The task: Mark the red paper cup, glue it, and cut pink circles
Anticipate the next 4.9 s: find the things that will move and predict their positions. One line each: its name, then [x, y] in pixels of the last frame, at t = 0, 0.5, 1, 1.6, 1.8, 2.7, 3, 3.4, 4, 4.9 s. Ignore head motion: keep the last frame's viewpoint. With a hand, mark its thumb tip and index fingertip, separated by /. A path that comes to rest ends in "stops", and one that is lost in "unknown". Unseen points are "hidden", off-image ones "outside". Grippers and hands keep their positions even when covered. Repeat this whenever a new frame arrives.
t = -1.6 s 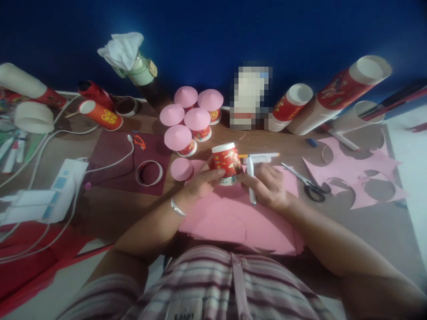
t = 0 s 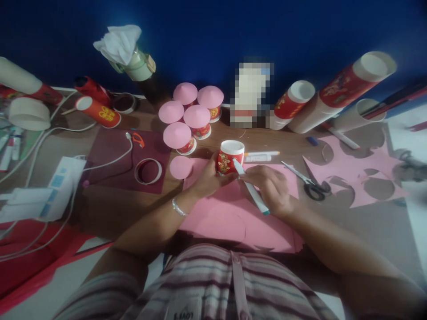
white marker with teal end: [252, 188] [252, 191] [252, 194] [255, 189] [254, 188] [262, 184] [262, 183] [262, 182] [263, 182] [250, 198]
left hand: [240, 176]/[231, 155] [241, 175]/[230, 155] [242, 176]/[231, 155] [242, 176]/[232, 156] [242, 176]/[232, 157] [234, 174]/[235, 163] [231, 173]/[233, 163] [232, 172]/[235, 163] [230, 172]/[234, 158] [233, 172]/[227, 158]
right hand: [244, 181]/[241, 178] [243, 181]/[239, 182] [242, 183]/[240, 186] [244, 180]/[243, 179] [246, 181]/[241, 178] [251, 174]/[249, 172] [251, 173]/[249, 171] [251, 172]/[249, 170] [250, 174]/[250, 172] [240, 187]/[238, 190]

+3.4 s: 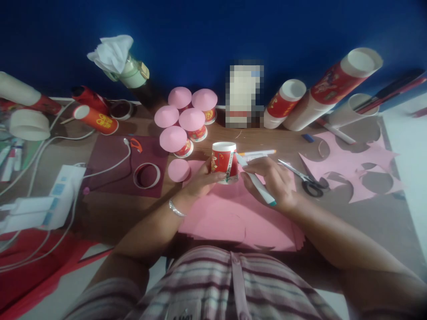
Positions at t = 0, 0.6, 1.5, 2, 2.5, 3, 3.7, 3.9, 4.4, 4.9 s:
white marker with teal end: [257, 181] [257, 182] [245, 198] [242, 195] [244, 193] [248, 189] [251, 186] stops
left hand: [227, 173]/[231, 164] [225, 173]/[230, 159] [229, 172]/[223, 159] [232, 174]/[223, 157] [229, 171]/[223, 158] [227, 168]/[223, 159] [226, 168]/[225, 150] stops
right hand: [246, 172]/[243, 170] [245, 174]/[244, 172] [235, 187]/[234, 191] [232, 187]/[230, 188] [235, 184]/[232, 185] [239, 179]/[235, 180] [242, 177]/[236, 174] [243, 177]/[239, 176] stops

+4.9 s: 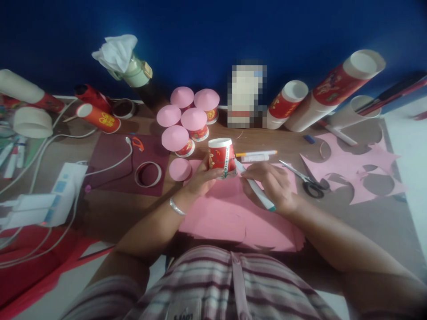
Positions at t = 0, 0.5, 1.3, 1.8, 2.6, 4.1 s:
white marker with teal end: [255, 187] [248, 193] [252, 185] [254, 183] [255, 186] [256, 191]
left hand: [227, 169]/[227, 149] [232, 173]/[227, 158] [228, 171]/[227, 160] [228, 170]/[228, 153] [232, 174]/[231, 160] [227, 171]/[228, 155]
right hand: [245, 176]/[243, 177] [240, 185]/[235, 184] [245, 177]/[239, 174] [246, 175]/[240, 172] [245, 177]/[242, 176] [245, 181]/[241, 182]

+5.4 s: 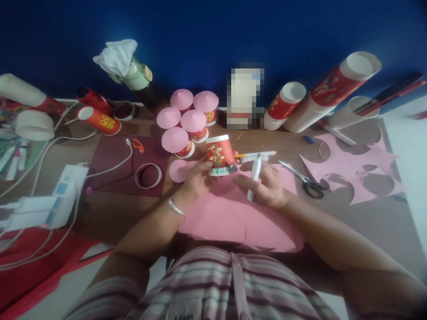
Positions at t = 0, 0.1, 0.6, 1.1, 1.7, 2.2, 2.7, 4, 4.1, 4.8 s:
red paper cup with green markings: [221, 155] [221, 157] [216, 157] [230, 166] [234, 161] [225, 163] [223, 159] [218, 159] [216, 157] [221, 162]
white marker with teal end: [254, 177] [253, 174] [245, 168] [255, 161] [261, 152] [260, 155] [259, 169] [272, 168] [274, 167] [272, 183]
left hand: [216, 162]/[226, 149] [215, 163]/[226, 153] [234, 170]/[215, 152] [234, 174]/[223, 148] [235, 177]/[226, 152] [233, 187]/[227, 160] [216, 165]/[225, 151] [211, 153]/[229, 155] [207, 150]/[227, 154] unknown
right hand: [239, 179]/[235, 180] [237, 178]/[234, 176] [236, 174]/[231, 167] [235, 176]/[244, 159] [244, 171]/[250, 151] [242, 167]/[249, 149] [241, 177]/[247, 163] [269, 161]/[257, 161] [269, 159]/[259, 161] [257, 176]/[258, 180]

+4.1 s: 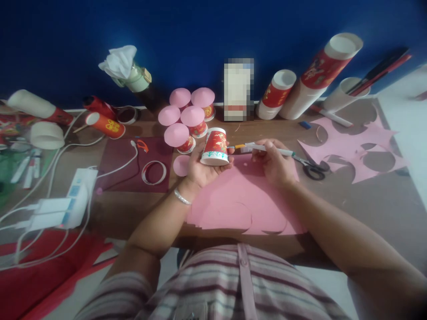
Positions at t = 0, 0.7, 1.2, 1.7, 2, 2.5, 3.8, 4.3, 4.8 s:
red paper cup with green markings: [216, 147] [221, 151] [225, 155] stops
white marker with teal end: [271, 149] [270, 164] [259, 191] [254, 187] [255, 188] [255, 188] [254, 187] [254, 186] [258, 188]
right hand: [266, 142]/[257, 147] [256, 158]/[257, 163] [242, 181]/[240, 181] [240, 179]/[238, 178] [240, 181]/[239, 179] [241, 181]/[239, 180] [240, 180]/[240, 179] [240, 179]/[239, 177] [243, 181]/[242, 180]

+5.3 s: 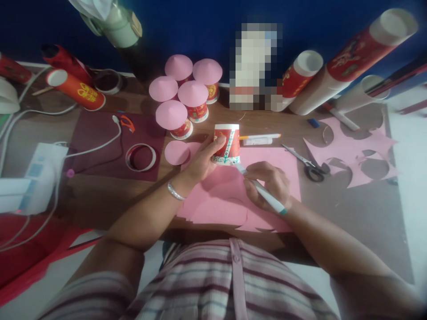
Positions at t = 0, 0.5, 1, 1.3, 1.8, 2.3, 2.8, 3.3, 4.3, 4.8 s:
white marker with teal end: [263, 191] [260, 189] [259, 189] [259, 189] [262, 191] [262, 192] [260, 194] [259, 195] [256, 198] [256, 170]
right hand: [245, 181]/[244, 179] [244, 179]/[243, 177] [243, 178]/[243, 178] [243, 178]/[242, 178] [245, 181]/[245, 181] [245, 180]/[244, 181] [245, 179]/[245, 182] [244, 182]/[242, 184] [241, 188]/[239, 189] [242, 168]/[240, 166]

